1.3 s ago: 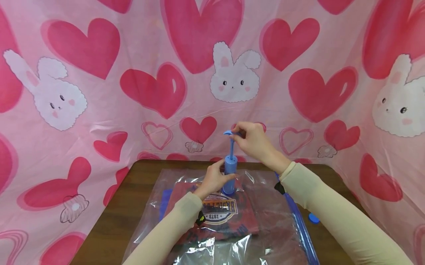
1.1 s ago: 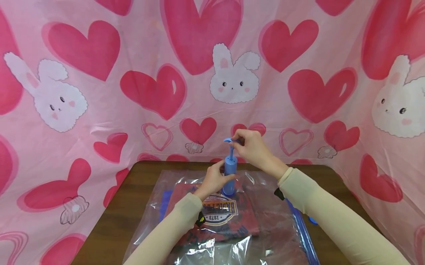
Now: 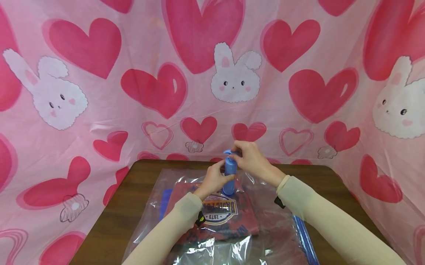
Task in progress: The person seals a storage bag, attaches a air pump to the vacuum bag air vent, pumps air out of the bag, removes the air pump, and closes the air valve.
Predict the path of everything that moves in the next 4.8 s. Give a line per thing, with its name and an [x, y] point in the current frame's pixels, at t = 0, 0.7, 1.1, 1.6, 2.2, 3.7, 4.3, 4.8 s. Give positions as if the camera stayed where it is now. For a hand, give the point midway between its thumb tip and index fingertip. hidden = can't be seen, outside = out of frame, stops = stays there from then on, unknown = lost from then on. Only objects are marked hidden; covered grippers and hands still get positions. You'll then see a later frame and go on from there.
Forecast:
right hand: [231, 157] [233, 129] [237, 114] [238, 119] [232, 143] [231, 155] [233, 122] [236, 112]

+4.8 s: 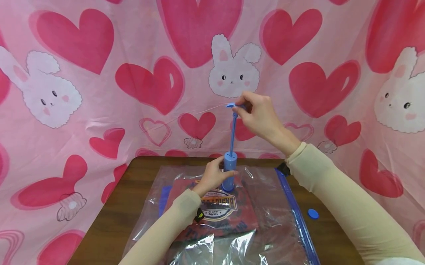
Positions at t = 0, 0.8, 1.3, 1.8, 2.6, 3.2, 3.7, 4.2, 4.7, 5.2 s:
right hand: [235, 108] [233, 129] [231, 148] [231, 153] [234, 130] [235, 110] [236, 121] [231, 145] [230, 152] [231, 152]

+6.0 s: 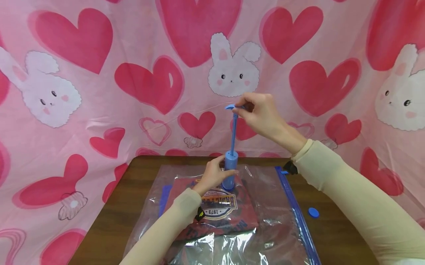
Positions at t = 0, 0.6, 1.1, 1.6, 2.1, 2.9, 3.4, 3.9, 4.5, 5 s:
right hand: [234, 111] [236, 110] [232, 132] [230, 147] [230, 152] [231, 140] [232, 106] [232, 109] [229, 135] [228, 149]

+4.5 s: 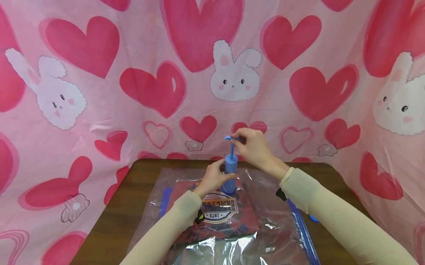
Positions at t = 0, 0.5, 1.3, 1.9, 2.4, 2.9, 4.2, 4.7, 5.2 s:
right hand: [231, 138] [230, 152] [231, 147] [234, 110] [235, 121] [232, 151] [237, 113] [239, 113] [237, 128]

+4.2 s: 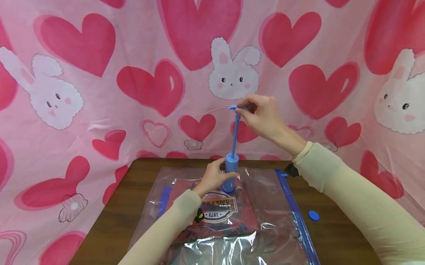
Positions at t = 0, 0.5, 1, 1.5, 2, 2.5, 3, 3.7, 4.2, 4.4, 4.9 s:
right hand: [236, 111] [238, 112] [235, 127] [232, 146] [230, 154] [229, 155] [228, 160] stops

